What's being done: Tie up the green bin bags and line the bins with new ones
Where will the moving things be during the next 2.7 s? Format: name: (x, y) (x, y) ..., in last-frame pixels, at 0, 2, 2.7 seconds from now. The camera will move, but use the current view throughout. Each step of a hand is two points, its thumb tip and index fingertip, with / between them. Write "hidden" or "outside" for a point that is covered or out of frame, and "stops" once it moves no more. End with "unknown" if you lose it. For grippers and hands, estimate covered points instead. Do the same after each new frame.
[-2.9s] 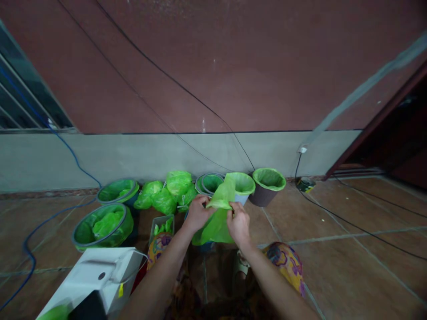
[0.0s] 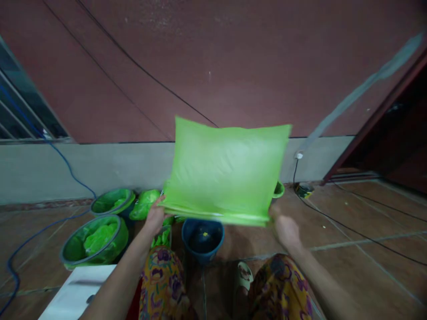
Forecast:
green bin bag: (225, 173) (173, 288) (181, 237)
left hand: (164, 205)/(163, 195) (129, 279)/(128, 269) (120, 242)/(121, 226)

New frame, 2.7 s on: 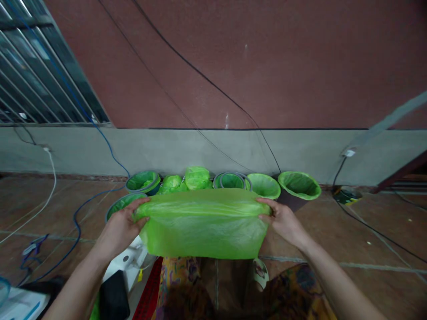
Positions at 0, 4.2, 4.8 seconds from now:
green bin bag: (204, 222) (225, 226) (225, 227)
left hand: (151, 217)/(151, 202) (200, 218)/(195, 213) (213, 204)/(214, 205)
right hand: (259, 216)/(255, 201) (245, 220)/(250, 214) (234, 203)/(233, 205)

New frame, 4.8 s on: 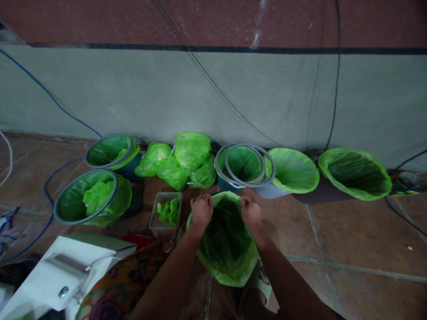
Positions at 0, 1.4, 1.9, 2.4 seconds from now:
green bin bag: (226, 236) (222, 228) (221, 226) (224, 229)
right hand: (243, 199)/(240, 199) (256, 227)/(251, 227) (257, 232)/(249, 235) (254, 245)/(250, 246)

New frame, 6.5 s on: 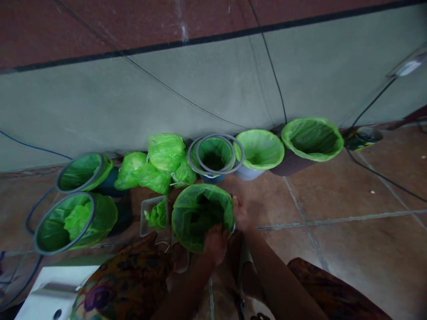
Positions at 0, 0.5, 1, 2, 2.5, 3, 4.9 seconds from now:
left hand: (225, 232)/(222, 225) (222, 241)/(223, 235) (218, 248)/(213, 224) (210, 253)/(211, 236) unknown

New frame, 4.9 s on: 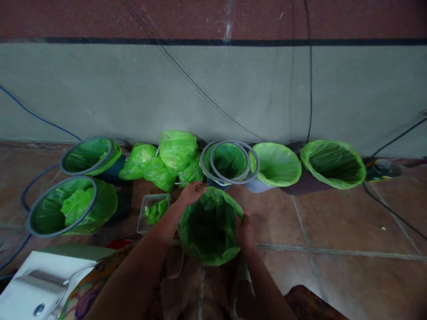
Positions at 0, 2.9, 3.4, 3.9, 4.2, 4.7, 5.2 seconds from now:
grey plastic bin ring: (234, 162) (234, 162) (227, 188) (218, 219) (215, 232) (214, 227) (214, 225)
left hand: (206, 188)/(204, 186) (186, 220)/(186, 210) (183, 207)/(175, 197) unknown
right hand: (240, 216)/(243, 214) (204, 200)/(200, 194) unknown

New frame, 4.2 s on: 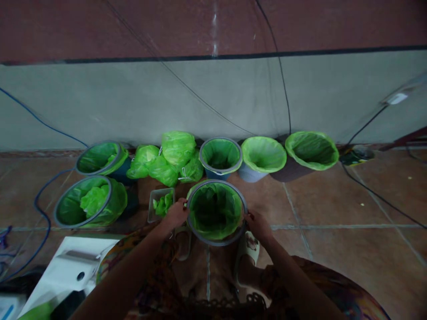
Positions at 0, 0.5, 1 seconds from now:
right hand: (245, 215)/(243, 218) (241, 209)/(240, 206) unknown

